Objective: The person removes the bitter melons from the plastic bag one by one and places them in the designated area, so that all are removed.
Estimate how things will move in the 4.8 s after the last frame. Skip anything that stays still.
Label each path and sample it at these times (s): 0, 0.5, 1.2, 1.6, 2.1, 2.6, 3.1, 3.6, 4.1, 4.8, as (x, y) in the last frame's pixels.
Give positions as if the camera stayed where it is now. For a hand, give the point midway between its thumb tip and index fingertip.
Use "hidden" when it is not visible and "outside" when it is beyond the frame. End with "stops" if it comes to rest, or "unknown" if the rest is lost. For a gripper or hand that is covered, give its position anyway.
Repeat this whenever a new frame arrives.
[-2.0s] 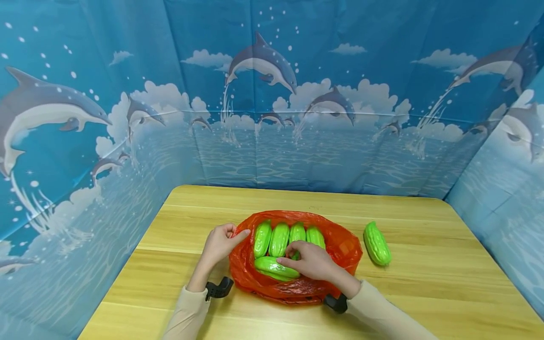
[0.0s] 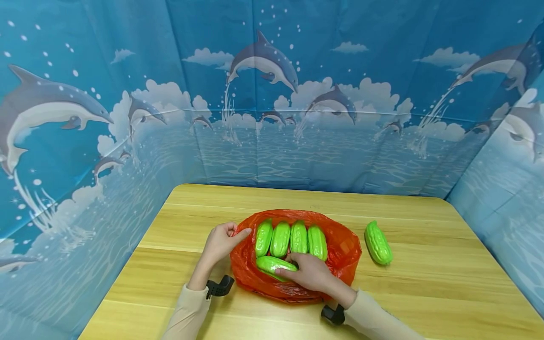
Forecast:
green bitter melon: (278, 268) (278, 269) (279, 270) (279, 270) (279, 269) (280, 267) (282, 264) (285, 257) (286, 253) (290, 247)
right hand: (287, 269) (289, 271) (291, 271) (292, 271) (293, 269) (294, 265) (296, 261) (299, 255) (300, 252) (304, 247)

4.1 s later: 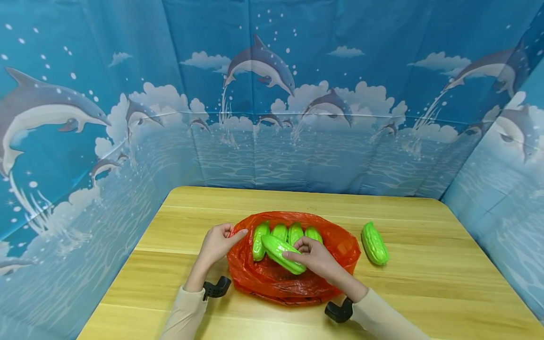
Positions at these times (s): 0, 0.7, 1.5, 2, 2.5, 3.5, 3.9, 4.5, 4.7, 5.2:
green bitter melon: (284, 254) (288, 248) (295, 239) (300, 234) (308, 225) (325, 215) (335, 210) (349, 208) (354, 208) (366, 210)
right hand: (297, 253) (302, 248) (308, 238) (311, 232) (321, 224) (337, 214) (348, 210) (361, 208) (366, 209) (377, 211)

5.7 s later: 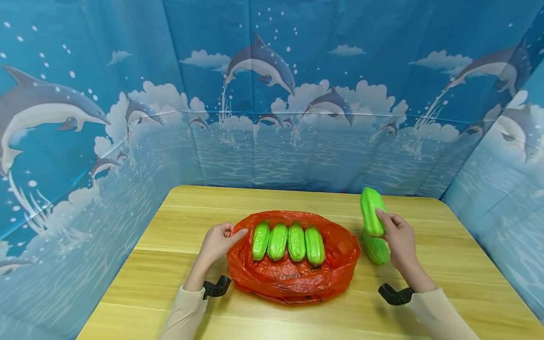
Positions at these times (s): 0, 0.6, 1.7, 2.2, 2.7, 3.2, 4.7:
green bitter melon: (374, 212) (381, 215) (392, 218) (394, 222) (395, 225) (397, 227) (397, 233)
right hand: (386, 213) (393, 214) (403, 219) (406, 222) (408, 225) (408, 228) (410, 234)

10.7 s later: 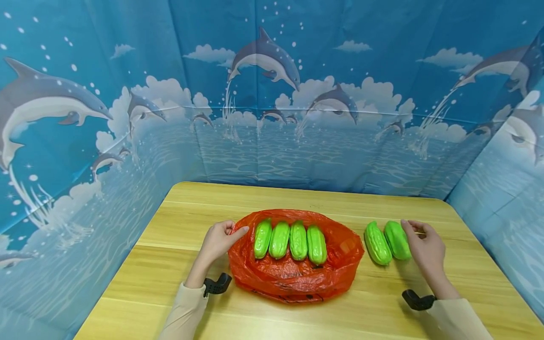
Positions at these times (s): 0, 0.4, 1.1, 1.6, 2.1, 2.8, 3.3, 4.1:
right hand: (415, 223) (410, 216) (396, 210) (386, 208) (371, 209) (352, 217) (346, 220) (336, 229)

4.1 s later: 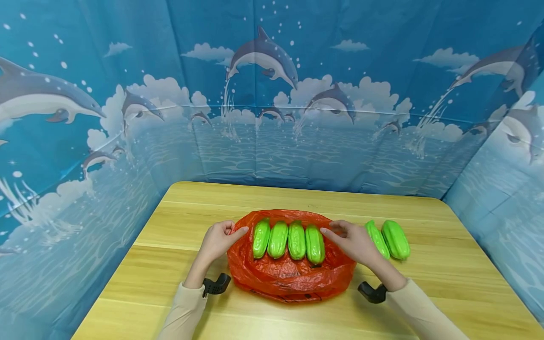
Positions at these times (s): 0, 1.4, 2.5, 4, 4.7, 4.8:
right hand: (334, 228) (328, 231) (324, 233) (319, 234) stops

